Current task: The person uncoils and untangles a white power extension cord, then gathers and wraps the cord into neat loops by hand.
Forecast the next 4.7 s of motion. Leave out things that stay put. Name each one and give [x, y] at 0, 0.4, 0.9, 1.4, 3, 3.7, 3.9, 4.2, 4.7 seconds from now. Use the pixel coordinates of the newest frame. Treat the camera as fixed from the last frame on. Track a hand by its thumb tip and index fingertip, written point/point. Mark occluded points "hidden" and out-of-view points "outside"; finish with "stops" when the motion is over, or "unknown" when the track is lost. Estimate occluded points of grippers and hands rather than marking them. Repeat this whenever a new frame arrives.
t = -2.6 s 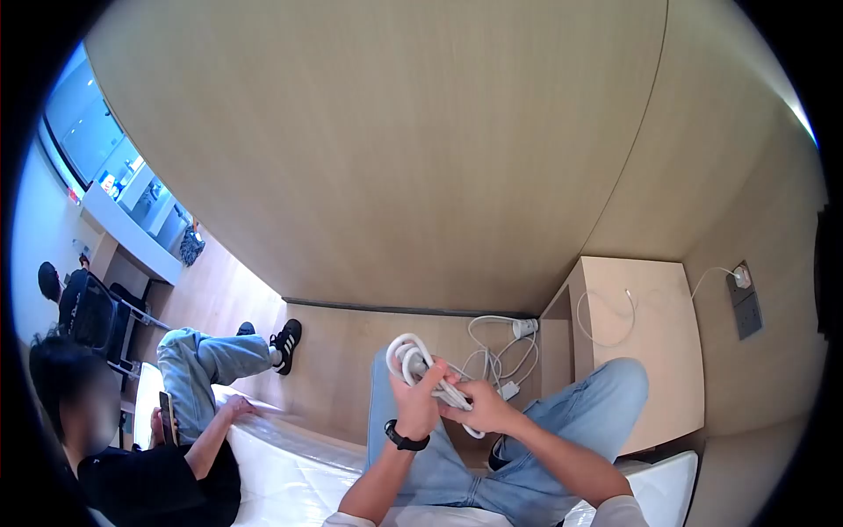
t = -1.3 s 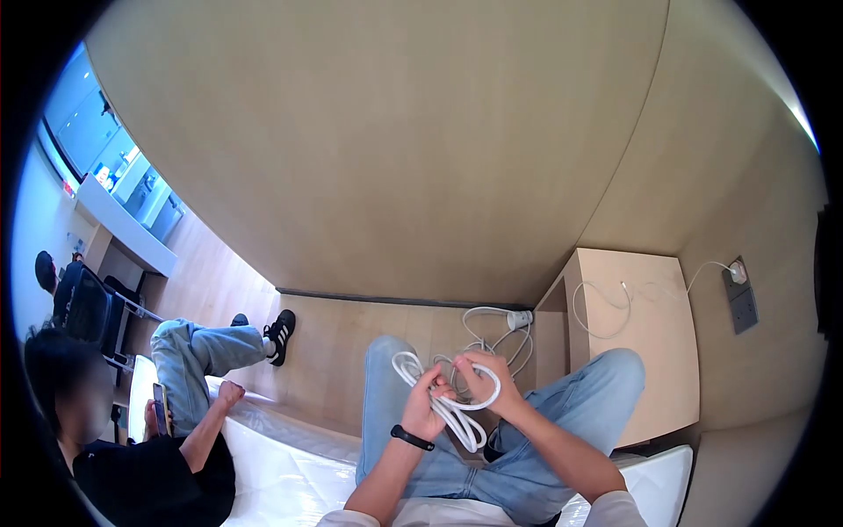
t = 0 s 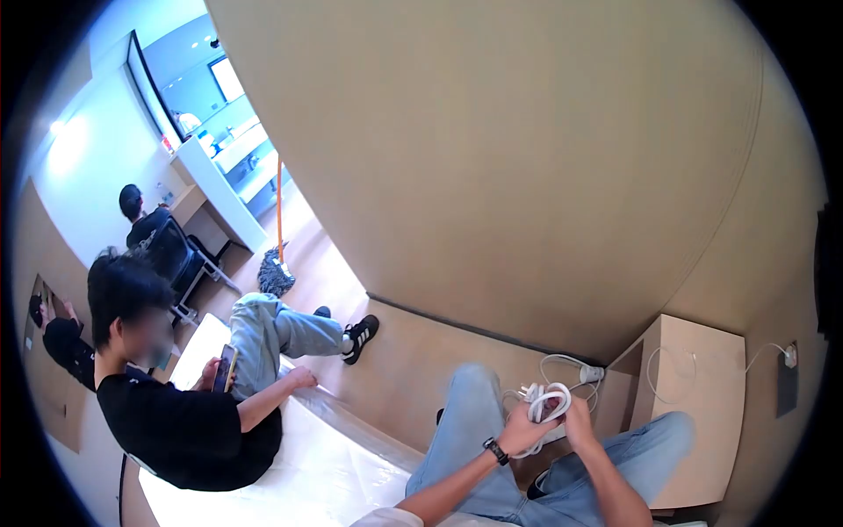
white power extension cord: [547, 410] [519, 412] [510, 441] [514, 436] [521, 431] stops
left hand: [557, 420]/[556, 405] [534, 417]/[530, 401] [427, 426]/[417, 408] [292, 430]/[289, 426] outside outside outside outside outside
right hand: [560, 397]/[547, 398] [504, 449]/[520, 403] [501, 461]/[503, 438] [506, 457]/[507, 432] [513, 448]/[518, 427] [506, 448]/[510, 427] [512, 445]/[516, 428] stops

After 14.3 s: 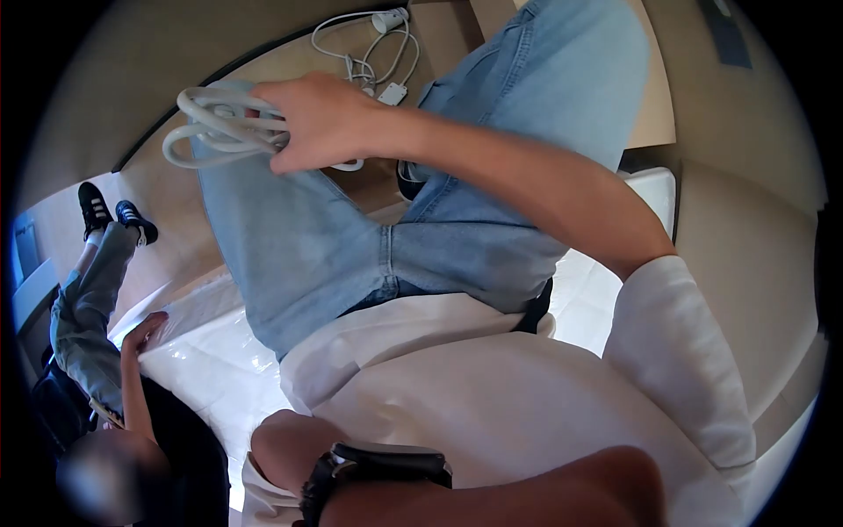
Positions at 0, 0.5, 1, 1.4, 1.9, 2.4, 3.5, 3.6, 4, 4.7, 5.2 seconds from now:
white power extension cord: hidden hidden [226, 86] outside [299, 7] [247, 32] [272, 21] outside outside hidden [68, 103]

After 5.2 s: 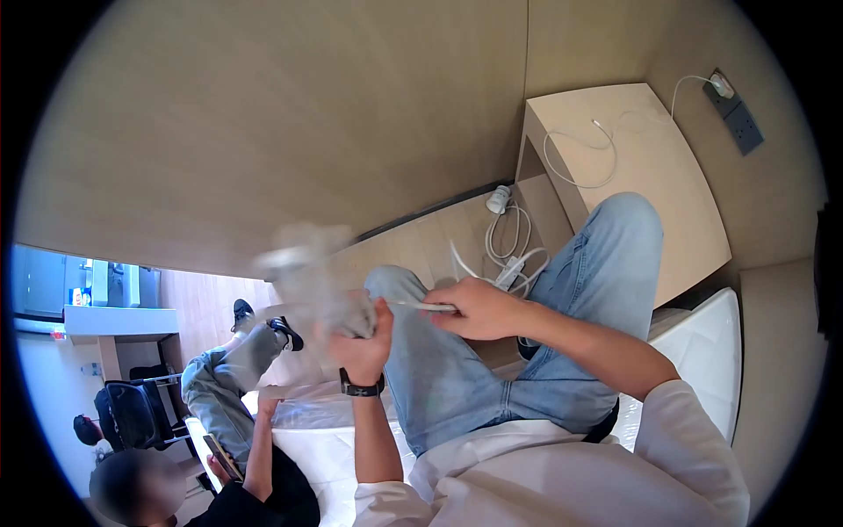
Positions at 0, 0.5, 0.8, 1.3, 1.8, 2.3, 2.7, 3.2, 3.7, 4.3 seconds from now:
white power extension cord: [323, 290] [461, 359] [434, 309] [434, 282] [424, 301] [333, 344] [247, 418] [259, 421] [260, 440] [270, 350]
left hand: [376, 302]/[352, 297] [409, 320]/[415, 314] [408, 286]/[375, 239] [486, 331]/[463, 291] [479, 339]/[468, 310] [349, 361]/[345, 352] [235, 451]/[244, 437] [258, 466]/[257, 442] [255, 489]/[256, 467] [302, 331]/[295, 332]
right hand: [436, 318]/[430, 311] [449, 380]/[416, 349] [445, 345]/[424, 318] [442, 316]/[443, 285] [422, 337]/[425, 298] [443, 351]/[420, 328] [449, 267]/[453, 267] [472, 244]/[461, 238] [480, 214]/[473, 206] [447, 297]/[441, 295]

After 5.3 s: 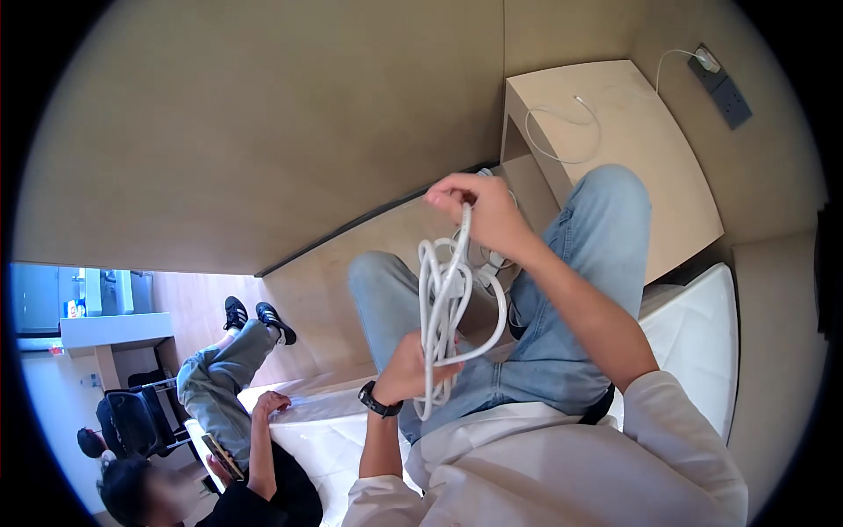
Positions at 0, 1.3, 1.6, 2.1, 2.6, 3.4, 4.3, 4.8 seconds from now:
white power extension cord: [444, 316] [411, 263] [431, 235] [390, 296] [278, 350] [430, 310] [416, 315] [440, 322]
left hand: [461, 369]/[456, 348] [451, 318]/[436, 288] [456, 324]/[421, 281] [440, 298]/[415, 276] [278, 361]/[257, 348] [470, 329]/[461, 313] [441, 346]/[444, 333] [459, 374]/[458, 343]
right hand: [433, 206]/[433, 203] [412, 316]/[402, 280] [416, 274]/[414, 248] [413, 329]/[394, 282] [425, 284]/[432, 276] [431, 271]/[429, 258] [432, 254]/[419, 241] [420, 326]/[404, 305]

